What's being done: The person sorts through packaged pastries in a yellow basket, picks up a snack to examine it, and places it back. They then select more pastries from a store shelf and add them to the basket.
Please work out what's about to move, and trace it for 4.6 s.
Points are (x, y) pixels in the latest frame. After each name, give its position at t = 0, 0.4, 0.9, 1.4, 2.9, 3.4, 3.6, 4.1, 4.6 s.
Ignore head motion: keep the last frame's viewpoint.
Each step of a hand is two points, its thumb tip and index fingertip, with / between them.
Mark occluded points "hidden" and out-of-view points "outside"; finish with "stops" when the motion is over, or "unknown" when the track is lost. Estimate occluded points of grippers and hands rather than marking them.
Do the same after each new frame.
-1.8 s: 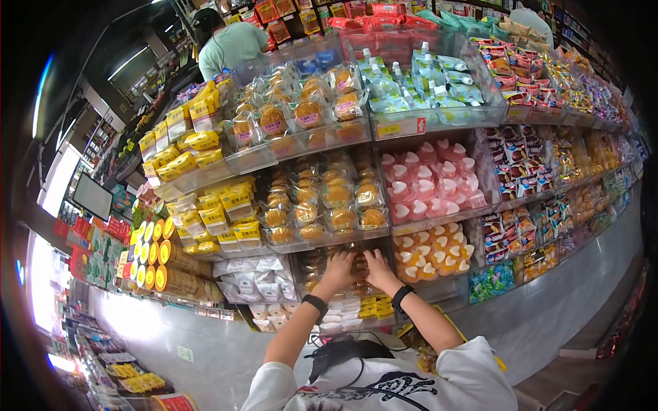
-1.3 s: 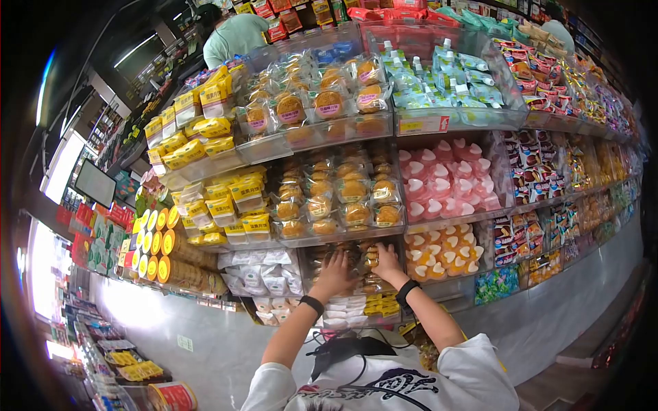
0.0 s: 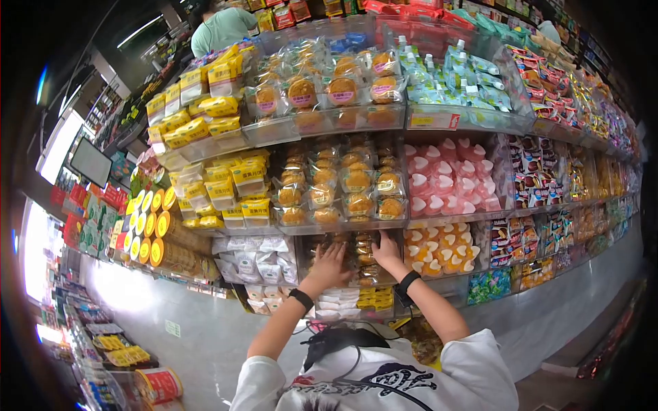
left hand: (351, 273)/(342, 244) (333, 286)/(320, 256) (295, 291)/(276, 269) (280, 304)/(261, 285) (282, 313)/(263, 292) (291, 315)/(273, 293) (298, 312)/(283, 289) (305, 315)/(295, 293) (305, 333)/(299, 317)
right hand: (373, 245)/(380, 228) (355, 249)/(357, 231) (353, 250)/(353, 231) (351, 242)/(354, 224) (363, 251)/(355, 232) (370, 245)/(366, 228) (377, 257)/(380, 247) (371, 264)/(376, 251) (426, 314)/(429, 309)

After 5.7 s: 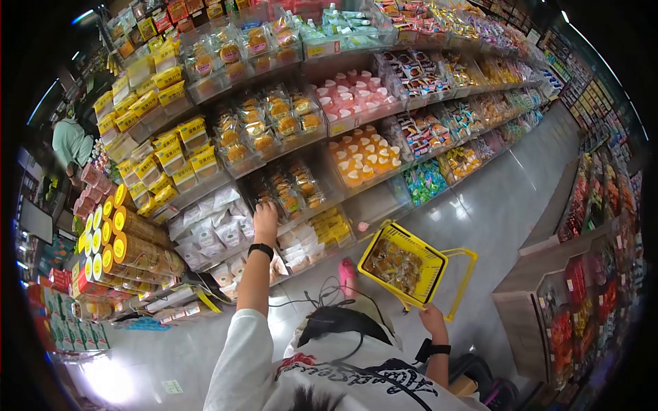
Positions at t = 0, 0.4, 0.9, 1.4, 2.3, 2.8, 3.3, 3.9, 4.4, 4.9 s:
left hand: (271, 212)/(269, 207) (267, 214)/(266, 205) (265, 213)/(265, 205) (269, 209)/(269, 204) (280, 238)/(283, 216) (293, 230)/(291, 206) (359, 243)/(362, 232) (385, 265)/(383, 265) (383, 271)/(383, 270) (385, 269)/(390, 269)
right hand: (419, 312)/(424, 307) (407, 295)/(412, 288) (403, 306)/(408, 300) (399, 313)/(405, 308) (410, 325)/(414, 319) (442, 309)/(444, 303) (451, 292)/(452, 289) (416, 283)/(417, 285) (402, 270)/(400, 274) (395, 265)/(392, 270)

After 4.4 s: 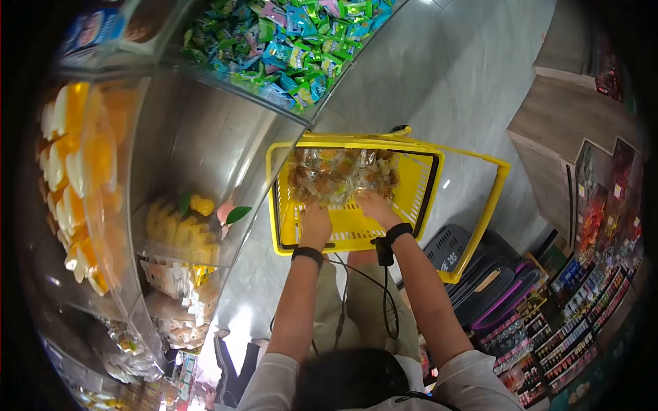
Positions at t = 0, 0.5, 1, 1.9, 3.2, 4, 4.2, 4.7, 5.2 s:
small mooncake in clear wrapper: hidden hidden hidden hidden (348, 176) (577, 335) (585, 333) (531, 402) outside
small mooncake in clear wrapper: hidden hidden hidden (340, 194) (321, 205) outside outside outside (155, 403)
left hand: (323, 216)/(323, 209) (329, 202)/(337, 193) (326, 189)/(320, 175) (332, 193)/(332, 189) (331, 221)/(312, 211) outside outside outside (162, 409)/(147, 397)
right hand: (357, 197)/(357, 201) (342, 185)/(343, 190) (351, 189)/(357, 190) (352, 184)/(350, 186) (351, 182)/(349, 176) (579, 349)/(597, 309) (582, 345)/(596, 318) (533, 408)/(558, 382) outside/(128, 407)

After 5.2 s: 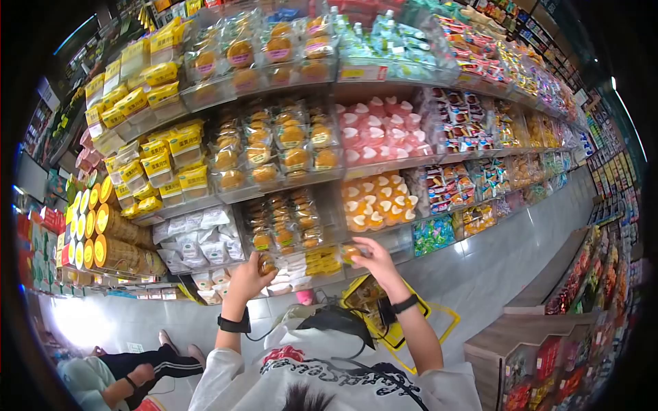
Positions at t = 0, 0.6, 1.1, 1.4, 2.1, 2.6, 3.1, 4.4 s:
small mooncake in clear wrapper: (351, 253) (314, 224) (307, 226) (310, 227) (316, 228) (316, 228) (309, 225) (321, 238)
small mooncake in clear wrapper: (266, 266) (248, 261) (274, 248) (288, 245) (277, 243) (267, 246) (273, 246) (272, 251)
left hand: (275, 272)/(259, 258) (256, 267)/(242, 257) (279, 255)/(266, 243) (296, 250)/(284, 238) (283, 248)/(273, 245) (271, 251)/(260, 247) (276, 254)/(266, 247) (275, 258)/(272, 247)
right hand: (354, 257)/(355, 242) (317, 227)/(313, 221) (308, 226)/(307, 221) (295, 256)/(293, 226) (316, 233)/(328, 221) (313, 229)/(320, 222) (308, 228)/(313, 218) (319, 246)/(324, 232)

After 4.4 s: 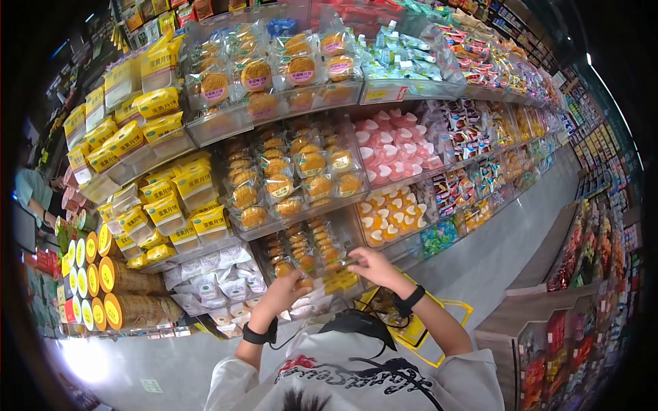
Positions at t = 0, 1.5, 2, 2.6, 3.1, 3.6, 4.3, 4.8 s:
small mooncake in clear wrapper: (304, 283) (332, 232) hidden hidden hidden hidden hidden hidden
left hand: (310, 290)/(303, 279) (341, 239)/(336, 232) (325, 220)/(324, 211) (324, 234)/(317, 219) (322, 240)/(316, 226) (322, 242)/(315, 228) (324, 243)/(319, 216) (337, 224)/(331, 216)
right hand: (350, 270)/(351, 255) (352, 241)/(350, 236) (331, 212)/(329, 205) (321, 210)/(319, 206) (324, 208)/(332, 198) (325, 213)/(332, 204) (421, 243)/(423, 236) (437, 295)/(440, 291)

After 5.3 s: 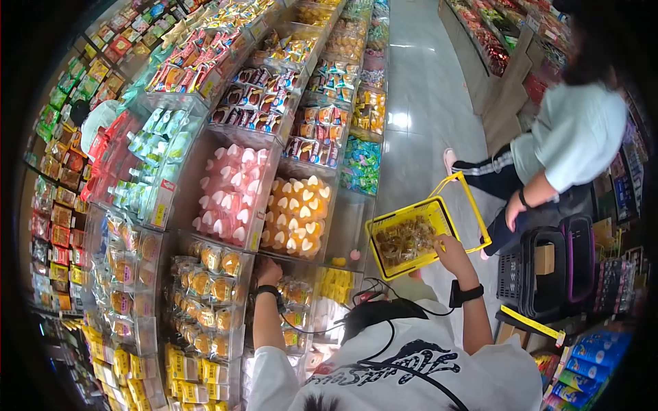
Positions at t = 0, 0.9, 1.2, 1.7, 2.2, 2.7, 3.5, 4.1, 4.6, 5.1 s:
left hand: (276, 265)/(266, 257) (362, 248)/(358, 248) (397, 245)/(394, 247) (396, 250)/(394, 251) (390, 255)/(380, 252) (391, 252)/(383, 250) (387, 249)/(386, 247) (397, 245)/(396, 247) (404, 241)/(403, 240) (404, 233)/(403, 230)
right hand: (435, 247)/(438, 238) (448, 224)/(449, 219) (441, 231)/(441, 227) (425, 237)/(425, 236) (409, 240)/(406, 236) (407, 243)/(405, 238) (410, 246)/(407, 242) (405, 238)/(408, 235) (405, 238)/(406, 235) (407, 234)/(411, 229)

